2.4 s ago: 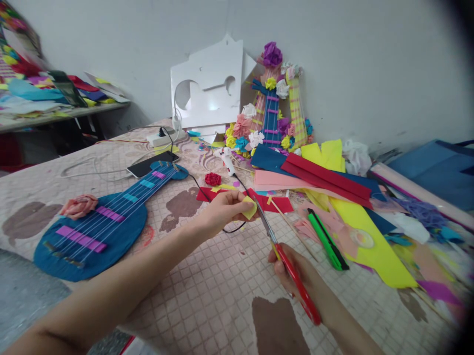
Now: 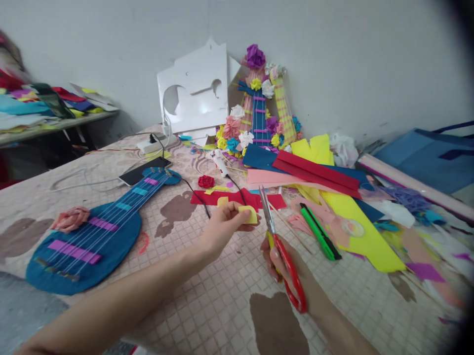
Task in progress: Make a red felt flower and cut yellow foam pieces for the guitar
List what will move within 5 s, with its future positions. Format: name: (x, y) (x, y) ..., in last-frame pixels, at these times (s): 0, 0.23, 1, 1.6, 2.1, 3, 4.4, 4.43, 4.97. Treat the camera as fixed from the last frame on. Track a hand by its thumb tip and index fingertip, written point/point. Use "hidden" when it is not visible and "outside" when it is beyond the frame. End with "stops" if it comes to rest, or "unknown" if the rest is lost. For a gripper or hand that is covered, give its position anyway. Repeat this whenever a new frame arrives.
red and yellow scissors: (278, 248) (275, 255) (272, 254) (270, 254) (273, 255) (286, 242) (298, 237) stops
yellow foam piece: (248, 215) (240, 205) (241, 205) (240, 205) (240, 205) (255, 226) (263, 242) (263, 241) (262, 232)
left hand: (254, 210)/(247, 216) (245, 200)/(241, 207) (244, 201)/(241, 207) (244, 202)/(239, 208) (245, 202)/(239, 208) (260, 222)/(253, 227) (270, 239)/(260, 241) (269, 238)/(258, 241) (269, 234)/(262, 238)
right hand: (269, 246)/(264, 253) (258, 254)/(260, 261) (255, 255)/(260, 262) (254, 256)/(264, 263) (256, 258)/(261, 262) (263, 246)/(269, 247) (272, 240)/(279, 237) (272, 240)/(279, 236) (275, 236)/(279, 237)

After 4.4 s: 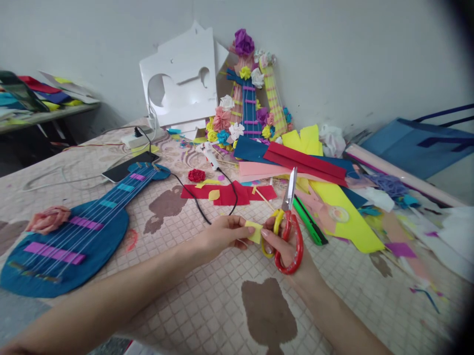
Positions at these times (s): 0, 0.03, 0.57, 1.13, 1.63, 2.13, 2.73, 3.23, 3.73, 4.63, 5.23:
red and yellow scissors: (286, 225) (286, 225) (287, 225) (280, 231) (267, 242) (266, 243) stops
yellow foam piece: (253, 232) (253, 231) (251, 222) (244, 212) (233, 197) stops
left hand: (259, 228)/(250, 231) (258, 227)/(249, 231) (258, 223)/(252, 227) (248, 208)/(240, 213) (237, 194)/(229, 197) (236, 194)/(226, 198) (236, 195)/(226, 198) (234, 191)/(228, 195) (233, 190)/(228, 193) (235, 193)/(228, 197) (235, 193)/(229, 197)
right hand: (262, 229)/(268, 226) (262, 229)/(268, 225) (265, 226)/(269, 226) (265, 227)/(264, 237) (254, 244)/(256, 250) (252, 247)/(258, 251) stops

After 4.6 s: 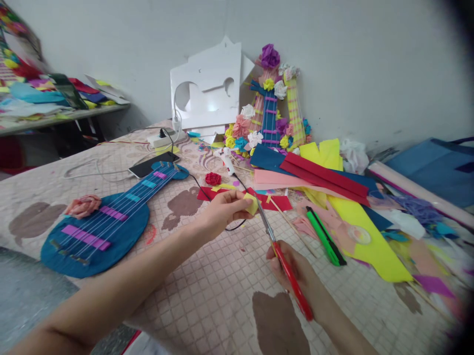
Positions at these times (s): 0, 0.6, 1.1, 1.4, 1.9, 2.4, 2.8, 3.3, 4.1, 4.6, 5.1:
red and yellow scissors: (281, 256) (282, 256) (283, 257) (285, 258) (285, 258) (298, 244) (301, 240) (286, 251) stops
yellow foam piece: (250, 204) (250, 204) (250, 206) (250, 206) (250, 207) (264, 227) (270, 239) (255, 206) (252, 203) stops
left hand: (257, 200)/(248, 203) (256, 200)/(248, 203) (256, 203)/(247, 204) (257, 204)/(246, 206) (257, 205)/(247, 205) (271, 224)/(259, 226) (280, 244)/(266, 242) (260, 205)/(249, 207) (258, 203)/(247, 203) stops
right hand: (265, 259)/(275, 264) (266, 257)/(274, 265) (268, 257)/(272, 264) (267, 261)/(276, 266) (270, 258)/(278, 265) (274, 247)/(279, 247) (274, 244)/(280, 242) (273, 250)/(271, 259) (270, 259)/(275, 264) stops

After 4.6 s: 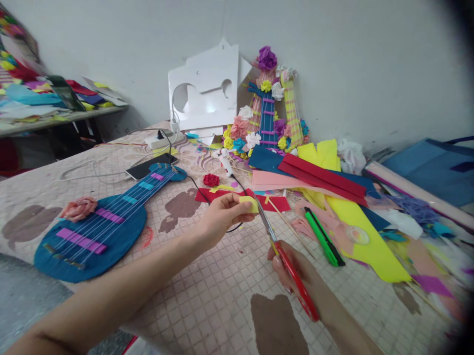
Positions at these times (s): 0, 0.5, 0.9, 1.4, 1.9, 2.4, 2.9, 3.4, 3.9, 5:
red and yellow scissors: (284, 256) (283, 256) (283, 257) (282, 256) (283, 257) (281, 257) (283, 251) (295, 232) (290, 233) (290, 232)
yellow foam piece: (250, 204) (249, 204) (249, 203) (251, 204) (250, 203) (249, 203) (245, 198) (224, 185) (221, 194) (224, 191)
left hand: (255, 204)/(244, 204) (255, 202)/(243, 205) (255, 202)/(246, 203) (255, 203)/(248, 204) (252, 203)/(247, 205) (253, 202)/(245, 206) (247, 197)/(240, 199) (226, 187)/(222, 189) (221, 199)/(225, 195) (224, 199)/(222, 198)
right hand: (268, 261)/(272, 265) (268, 258)/(275, 265) (267, 257)/(276, 265) (268, 257)/(269, 266) (265, 257)/(272, 266) (264, 257)/(276, 266) (270, 250)/(275, 260) (296, 237)/(302, 226) (294, 240)/(299, 230) (293, 235)/(298, 226)

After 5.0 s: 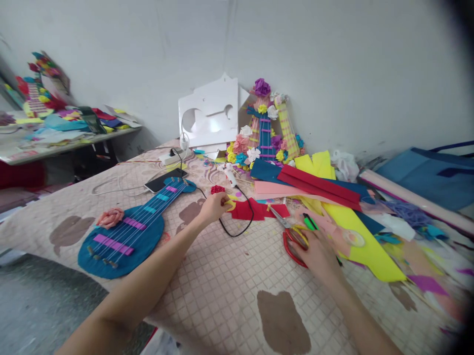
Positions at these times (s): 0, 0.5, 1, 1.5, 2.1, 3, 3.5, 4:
red and yellow scissors: (290, 235) (281, 235) (259, 238) stops
yellow foam piece: (230, 200) (221, 219) (207, 225) (206, 223) (192, 217) (189, 221) stops
yellow foam leaf: (230, 206) (222, 224) (207, 228) (205, 227) (193, 221) hidden hidden hidden
red felt flower: (218, 190) (218, 190) (218, 190) (219, 190) (210, 226) (216, 227) (196, 229) (172, 237)
white glue gun: (230, 176) (230, 176) (230, 176) (230, 176) (230, 176) (236, 164) (261, 177) hidden
left hand: (231, 207)/(229, 206) (224, 222)/(220, 222) (209, 227)/(211, 223) (205, 227)/(208, 222) (192, 220)/(195, 211) (217, 235)/(217, 222) (199, 236)/(203, 216) (175, 243)/(177, 222)
right hand: (294, 239)/(298, 231) (287, 235)/(285, 226) (222, 196)/(220, 186) (217, 196)/(217, 179) (212, 233)/(204, 211) (232, 171)/(235, 173) (250, 182)/(255, 185) unknown

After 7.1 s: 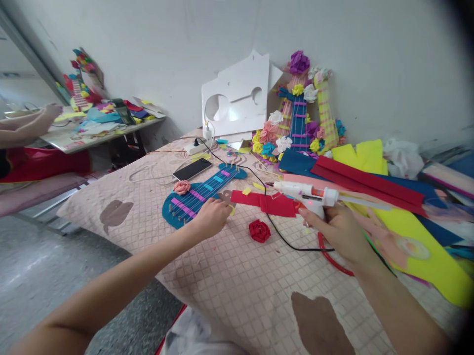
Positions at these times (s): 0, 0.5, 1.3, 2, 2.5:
yellow foam piece: (231, 210) (239, 221) (235, 222) (235, 217) (169, 193)
yellow foam leaf: hidden (238, 225) (227, 228) stops
white glue gun: (306, 194) (306, 194) (303, 197) (293, 192) (235, 170)
blue craft guitar with pink rose: (197, 196) (197, 196) (209, 200) (202, 199) (202, 199)
left hand: (223, 219)/(231, 216) (232, 218)/(236, 219) (183, 205)/(180, 192) (232, 213)/(232, 214) (169, 190)/(169, 192)
right hand: (300, 210)/(308, 221) (300, 209)/(306, 220) (297, 211)/(303, 222) (287, 206)/(291, 209) (236, 188)/(241, 190)

